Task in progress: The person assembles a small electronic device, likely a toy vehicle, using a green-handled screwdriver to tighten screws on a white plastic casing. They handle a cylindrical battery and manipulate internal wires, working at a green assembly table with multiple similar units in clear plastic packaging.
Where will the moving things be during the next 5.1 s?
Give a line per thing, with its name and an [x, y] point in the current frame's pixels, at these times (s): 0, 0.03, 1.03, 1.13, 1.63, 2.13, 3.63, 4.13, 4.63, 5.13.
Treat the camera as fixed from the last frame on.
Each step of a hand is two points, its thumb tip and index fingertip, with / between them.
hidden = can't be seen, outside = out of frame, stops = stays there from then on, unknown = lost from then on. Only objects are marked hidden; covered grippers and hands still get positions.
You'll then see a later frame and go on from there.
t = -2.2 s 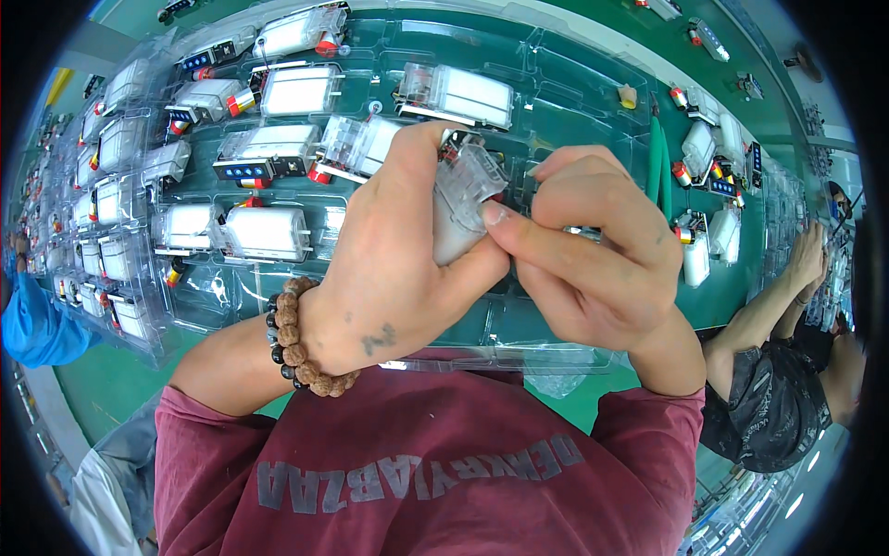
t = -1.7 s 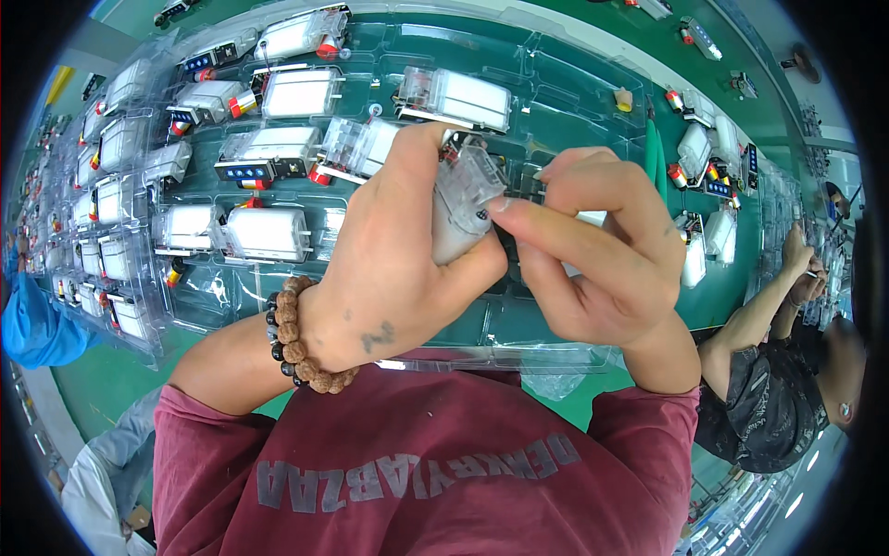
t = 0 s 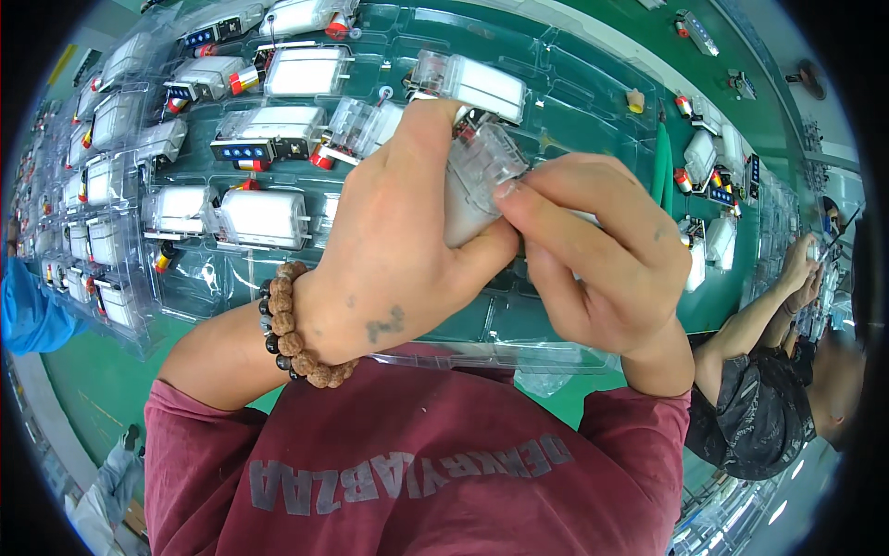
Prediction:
white and clear plastic device: [476, 181] [478, 182] [485, 179] [487, 179] [479, 176] [512, 190] [513, 188] [521, 177] [507, 172] [514, 171]
left hand: [496, 209]/[479, 124] [497, 209]/[480, 125] [504, 210]/[491, 131] [503, 207]/[495, 130] [502, 197]/[490, 109] [508, 231]/[525, 118] [512, 223]/[530, 125] [504, 217]/[531, 94] [499, 220]/[515, 90] [501, 222]/[517, 92]
right hand: [545, 223]/[516, 193] [545, 225]/[517, 195] [550, 237]/[511, 210] [551, 234]/[514, 206] [562, 217]/[538, 168] [547, 203]/[479, 175] [550, 206]/[473, 164] [565, 179]/[493, 158] [570, 157]/[492, 170] [569, 164]/[497, 153]

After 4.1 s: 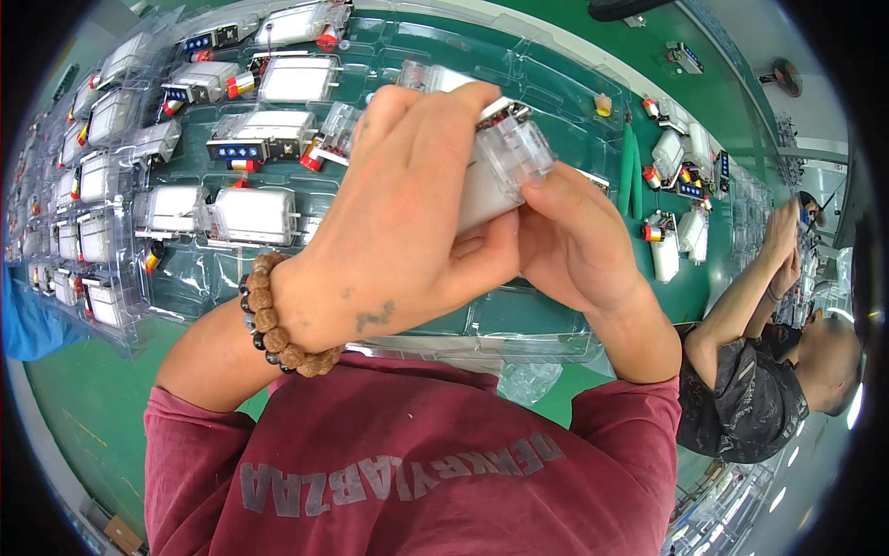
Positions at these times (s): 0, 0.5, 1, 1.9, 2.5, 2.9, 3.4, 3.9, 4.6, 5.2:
white and clear plastic device: [496, 170] [483, 165] [489, 164] [490, 164] [491, 172] [482, 155] [488, 165] [477, 156] [477, 162] [468, 142]
left hand: [481, 209]/[503, 94] [477, 211]/[489, 90] [479, 213]/[491, 93] [475, 211]/[483, 92] [470, 216]/[480, 97] [464, 209]/[464, 95] [471, 218]/[473, 108] [461, 210]/[452, 101] [459, 207]/[465, 99] [490, 208]/[467, 103]
right hand: [536, 169]/[470, 154] [539, 148]/[469, 164] [539, 154]/[473, 149] [535, 162]/[475, 138] [533, 178]/[473, 147] [530, 155]/[468, 152] [527, 175]/[474, 155] [530, 175]/[469, 138] [528, 192]/[464, 131] [669, 140]/[657, 114]

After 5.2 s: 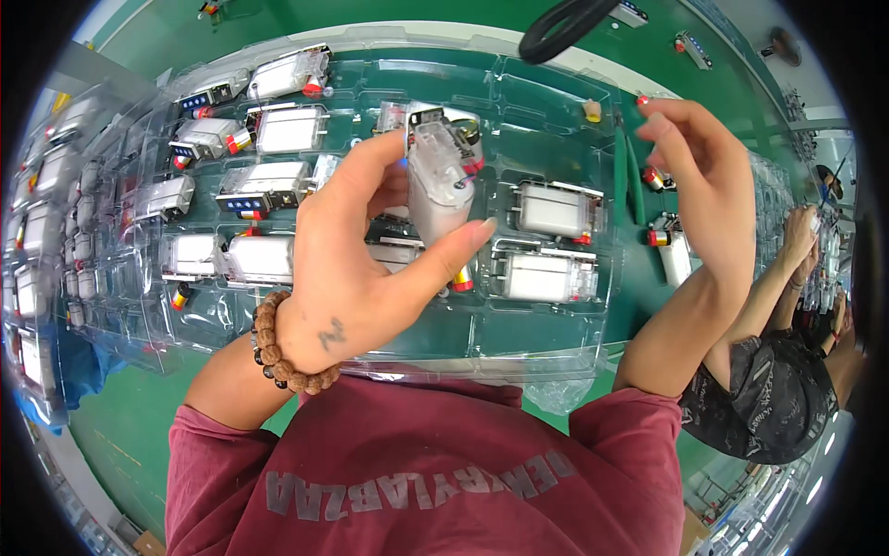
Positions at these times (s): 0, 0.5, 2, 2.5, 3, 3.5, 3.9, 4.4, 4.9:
white and clear plastic device: [439, 178] [440, 184] [433, 203] [447, 205] stops
green-handled cutting pliers: [625, 167] [617, 163] [559, 210] [537, 221] [507, 200] [513, 223] [531, 231] [502, 235] [511, 231]
left hand: [468, 238]/[434, 140] [478, 256]/[456, 155] [432, 228]/[419, 159] [452, 229]/[428, 141] [447, 232]/[432, 159] [429, 235]/[435, 159] [436, 231]/[433, 160] [434, 237]/[427, 158] [436, 230]/[434, 156]
right hand: [652, 138]/[639, 112] [611, 135]/[619, 125] [710, 208]/[631, 185] [675, 246]/[578, 219] [645, 164]/[536, 148] [598, 253]/[532, 184] [665, 259]/[567, 193] [622, 272]/[535, 199] [603, 273]/[532, 200]

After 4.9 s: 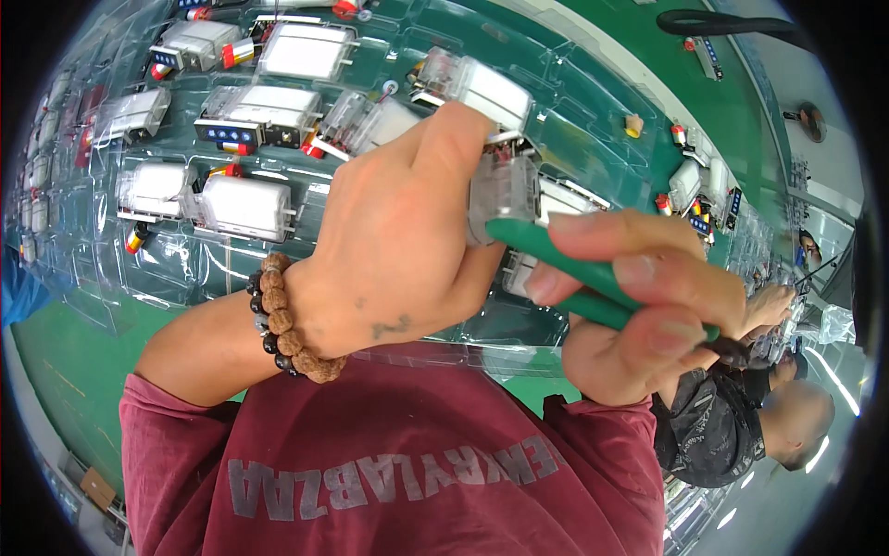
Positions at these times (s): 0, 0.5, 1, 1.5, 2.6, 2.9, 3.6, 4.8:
white and clear plastic device: [500, 193] [499, 194] [493, 198] [490, 190] [484, 187] [485, 191] [483, 185] [485, 193]
green-handled cutting pliers: [614, 292] [606, 307] [574, 306] [605, 301] [603, 307] [591, 302] [618, 296] [646, 269]
left hand: [468, 215]/[501, 137] [486, 212]/[497, 150] [487, 217]/[490, 146] [485, 208]/[493, 139] [472, 201]/[495, 129] [477, 209]/[491, 135] [477, 210]/[496, 124] [481, 228]/[480, 114]
right hand: [686, 370]/[639, 264] [656, 394]/[641, 283] [615, 401]/[586, 275] [676, 383]/[640, 286] [666, 383]/[622, 285] [648, 374]/[608, 278] [672, 338]/[618, 259] [720, 277]/[649, 226]

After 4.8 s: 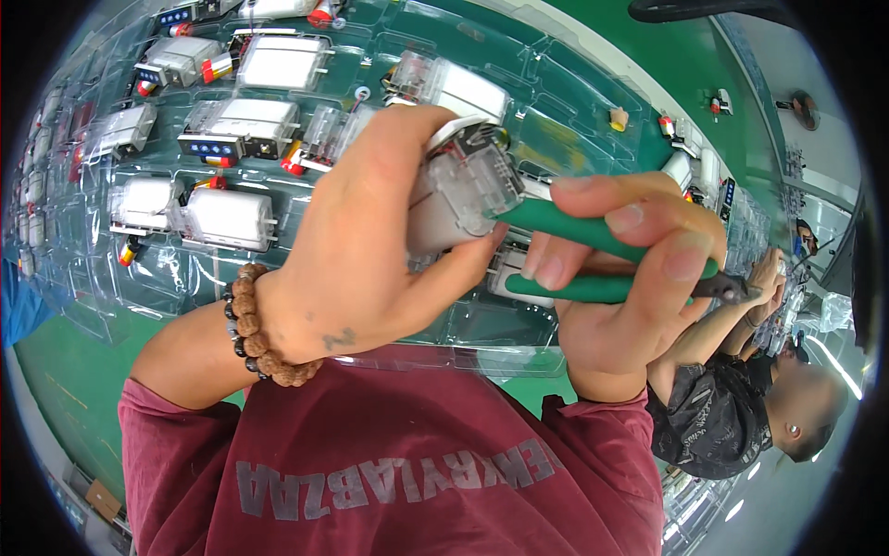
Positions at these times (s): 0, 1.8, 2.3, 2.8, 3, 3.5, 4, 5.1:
white and clear plastic device: [458, 190] [434, 208] [437, 210] [438, 207] [432, 209] [428, 211] [424, 206] [456, 209]
green-handled cutting pliers: [622, 260] [621, 247] [612, 242] [626, 264] [625, 261] [615, 268] [624, 273] [623, 294]
left hand: [458, 227]/[448, 112] [444, 238]/[454, 142] [444, 241]/[453, 156] [454, 247]/[454, 146] [450, 246]/[455, 154] [471, 259]/[454, 158] [475, 260]/[451, 151] [470, 272]/[495, 166]
right hand: [704, 265]/[624, 215] [685, 203]/[594, 198] [677, 180]/[588, 200] [692, 218]/[604, 219] [714, 222]/[617, 214] [655, 228]/[571, 210] [685, 253]/[596, 223] [719, 342]/[618, 274]

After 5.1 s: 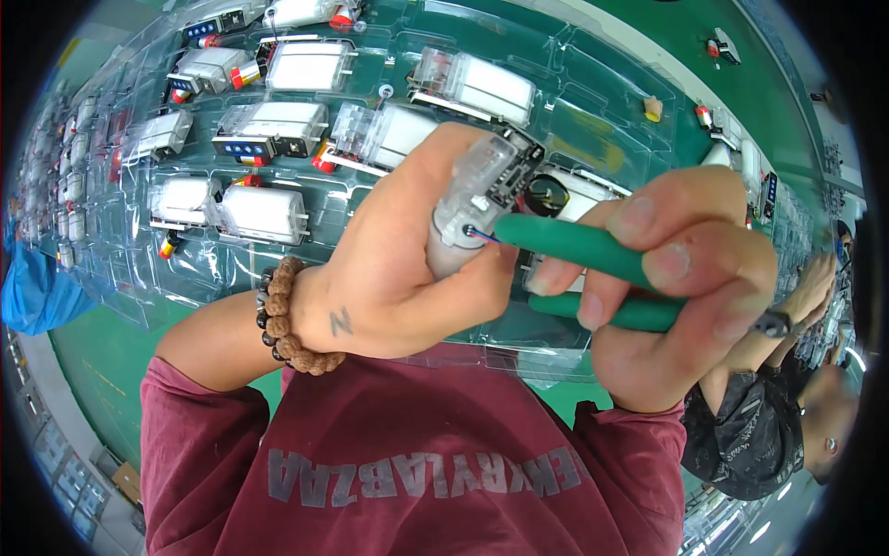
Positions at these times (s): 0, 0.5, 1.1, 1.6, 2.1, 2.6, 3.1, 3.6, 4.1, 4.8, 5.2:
white and clear plastic device: [479, 202] [475, 208] [487, 209] [481, 199] [484, 209] [477, 201] [489, 204] [483, 203] [483, 204] [499, 213] [498, 212]
green-handled cutting pliers: [646, 285] [591, 298] [580, 294] [615, 270] [598, 281] [616, 269] [611, 281] [618, 271] [605, 289] stops
left hand: [495, 267]/[517, 157] [491, 266]/[485, 161] [500, 279]/[491, 140] [504, 263]/[494, 154] [514, 288]/[491, 146] [512, 268]/[493, 161] [515, 280]/[502, 149] [504, 282]/[494, 153] [494, 255]/[498, 157] [529, 292]/[510, 149] [512, 276]/[507, 160]
right hand: [754, 341]/[641, 263] [703, 373]/[608, 289] [711, 370]/[618, 281] [713, 339]/[617, 260] [718, 337]/[623, 261] [717, 301]/[622, 244] [717, 318]/[625, 252] [711, 312]/[623, 249] [695, 351]/[618, 273] [721, 353]/[629, 275] [724, 346]/[628, 272]

